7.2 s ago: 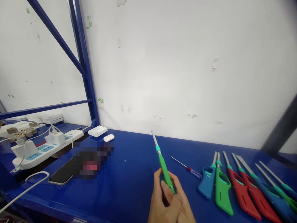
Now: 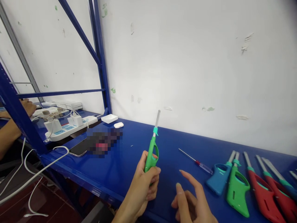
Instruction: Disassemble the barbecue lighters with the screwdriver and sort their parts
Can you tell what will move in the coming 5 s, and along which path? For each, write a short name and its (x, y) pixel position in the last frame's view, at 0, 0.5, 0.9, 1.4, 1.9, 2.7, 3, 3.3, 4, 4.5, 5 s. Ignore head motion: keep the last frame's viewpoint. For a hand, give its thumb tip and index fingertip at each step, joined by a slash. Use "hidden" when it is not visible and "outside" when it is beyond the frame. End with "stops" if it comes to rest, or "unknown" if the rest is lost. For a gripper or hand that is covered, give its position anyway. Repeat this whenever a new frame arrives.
green barbecue lighter: (152, 155) (150, 155) (153, 157) (165, 169) (169, 172) (165, 169) (164, 172) (170, 176) (182, 174) (175, 181) (178, 174)
left hand: (165, 165)/(156, 158) (162, 164)/(154, 159) (167, 166)/(158, 159) (176, 187)/(169, 165) (177, 193)/(166, 165) (172, 184)/(162, 162) (165, 168)/(167, 159) (176, 175)/(170, 163) (176, 157)/(170, 149) (168, 146)/(165, 151) (171, 165)/(165, 169)

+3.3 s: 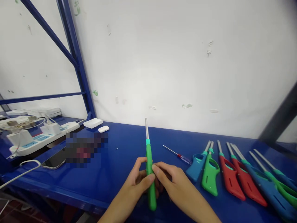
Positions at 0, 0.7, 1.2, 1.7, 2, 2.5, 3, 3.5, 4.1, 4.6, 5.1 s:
green barbecue lighter: (150, 173) (161, 169) (155, 177) (159, 170) (161, 173) (168, 176) (169, 173) (169, 175) (162, 163) (159, 157) (160, 159)
left hand: (155, 171)/(152, 161) (155, 154)/(152, 147) (148, 145)/(148, 150) (151, 163)/(146, 167) (156, 180)/(162, 166) (147, 175)/(160, 183) (156, 172)/(158, 174) (155, 172)/(156, 174) (146, 165)/(153, 166) (144, 160)/(150, 163) (143, 161)/(150, 164)
right hand: (152, 167)/(147, 176) (158, 162)/(159, 176) (153, 170)/(158, 184) (165, 160)/(161, 170) (163, 167)/(161, 170) (172, 186)/(166, 171) (172, 179)/(166, 169) (174, 183)/(168, 170) (178, 170)/(175, 158) (183, 156)/(176, 149) (182, 155)/(176, 148)

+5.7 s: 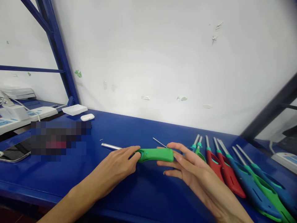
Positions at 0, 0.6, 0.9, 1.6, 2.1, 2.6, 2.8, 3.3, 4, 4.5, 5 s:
green barbecue lighter: (149, 154) (151, 157) (152, 157) (153, 160) (151, 156) (150, 153) (150, 153) (150, 154) (151, 155) (151, 156) (154, 166)
left hand: (131, 158)/(138, 160) (132, 160)/(139, 162) (133, 160)/(139, 163) (135, 160)/(140, 166) (133, 157)/(139, 162) (132, 155)/(139, 159) (130, 155)/(139, 158) (133, 156)/(140, 160) (133, 157)/(140, 161) (132, 157)/(140, 160) (135, 162)/(140, 168)
right hand: (175, 150)/(166, 145) (180, 158)/(169, 148) (179, 156)/(171, 151) (179, 158)/(171, 163) (179, 155)/(176, 156) (177, 156)/(180, 156) (177, 158)/(180, 156) (171, 159)/(173, 151) (174, 155)/(169, 153) (172, 155)/(167, 157) (175, 161)/(170, 155)

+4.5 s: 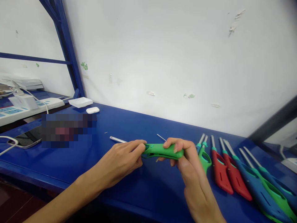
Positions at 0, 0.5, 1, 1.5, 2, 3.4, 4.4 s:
green barbecue lighter: (155, 151) (157, 161) (156, 165) (154, 167) (153, 167) (145, 174) (144, 176)
green lighter casing half: hidden (163, 158) (160, 155) (148, 140) (147, 143) stops
left hand: (136, 151)/(144, 154) (139, 156)/(143, 162) (141, 149)/(145, 150) (136, 138)/(142, 130) (127, 159)/(131, 151) (119, 163)/(128, 159) (116, 159)/(124, 156)
right hand: (179, 150)/(173, 153) (179, 157)/(174, 151) (172, 168)/(170, 157) (172, 157)/(172, 152) (156, 170)/(157, 157) (145, 163)/(135, 167) (149, 165)/(138, 167)

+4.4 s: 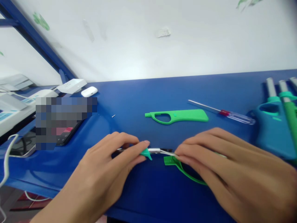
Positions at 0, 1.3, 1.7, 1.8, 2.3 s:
metal nozzle tube with teal collar: (140, 151) (117, 151) (111, 150) (110, 152) (100, 152)
left hand: (137, 155)/(149, 147) (116, 155)/(132, 149) (114, 158)/(124, 150) (116, 158)/(124, 151) (107, 157)/(112, 151)

